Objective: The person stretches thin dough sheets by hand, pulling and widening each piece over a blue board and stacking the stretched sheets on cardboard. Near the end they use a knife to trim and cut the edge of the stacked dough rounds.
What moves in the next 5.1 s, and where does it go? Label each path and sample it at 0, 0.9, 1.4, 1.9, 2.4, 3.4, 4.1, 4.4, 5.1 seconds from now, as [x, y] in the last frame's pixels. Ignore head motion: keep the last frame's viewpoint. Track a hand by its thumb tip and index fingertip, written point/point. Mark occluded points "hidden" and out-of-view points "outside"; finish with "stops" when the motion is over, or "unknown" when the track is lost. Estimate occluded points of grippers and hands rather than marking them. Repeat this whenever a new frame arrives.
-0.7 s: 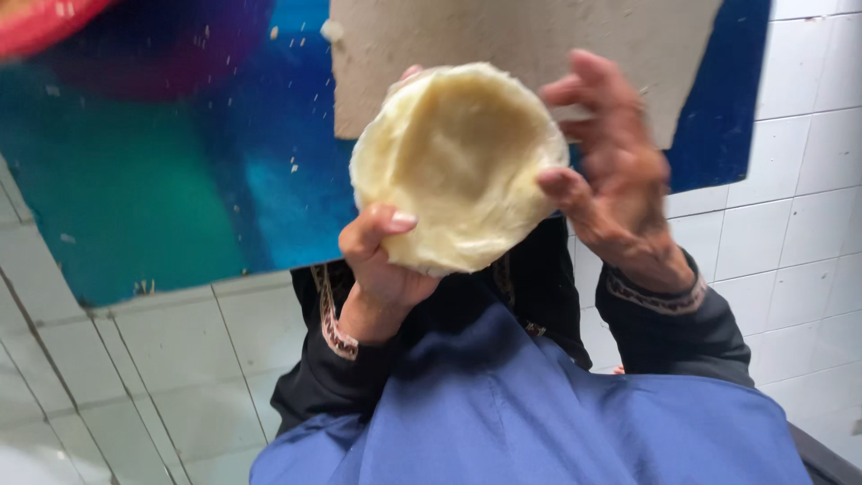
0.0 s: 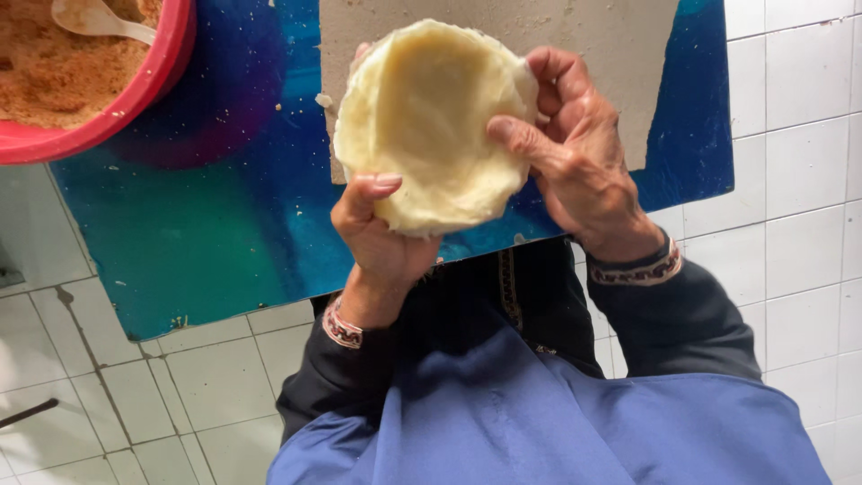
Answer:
stack of round thin dough sheets: [435, 127] [444, 14] outside [433, 23] [469, 49] [466, 127] [455, 122] [453, 125] [458, 130]
black-handled knife: hidden hidden hidden hidden outside outside [534, 50] [514, 121] [594, 55]
left hand: [399, 171]/[366, 48] [394, 43]/outside [406, 42]/outside [410, 33]/outside [420, 59]/outside [444, 59]/outside [459, 81]/[429, 9] [429, 92]/[406, 45] [446, 124]/[412, 65]

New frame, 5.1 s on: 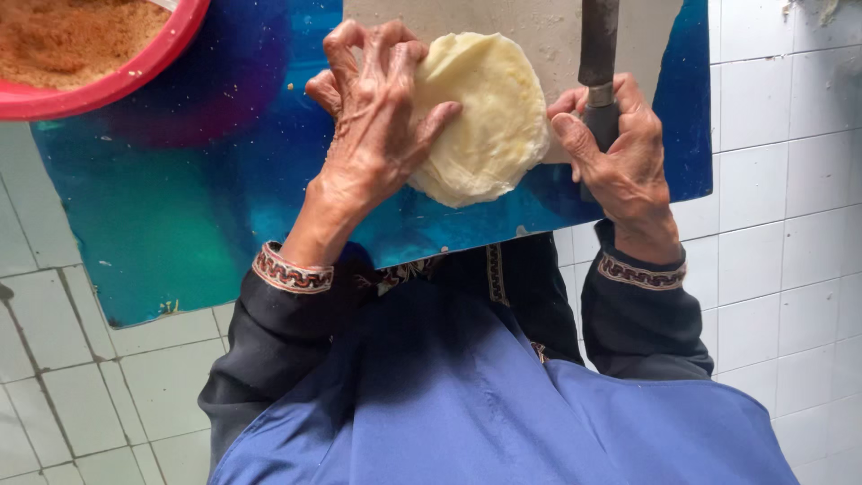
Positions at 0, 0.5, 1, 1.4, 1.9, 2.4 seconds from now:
stack of round thin dough sheets: [471, 119] [478, 121] [493, 60] [472, 40] [464, 42] [464, 42]
black-handled knife: [598, 57] [599, 65] [599, 64] [575, 46] [503, 48] [482, 56]
left hand: [452, 115]/[425, 54] [447, 110]/[437, 65] [466, 50]/[449, 8] outside [430, 4]/outside unknown
right hand: [557, 120]/[580, 111] [548, 119]/[576, 116] [547, 120]/[576, 115] [573, 107]/[571, 75] [520, 120]/[521, 35] [508, 140]/[500, 62]

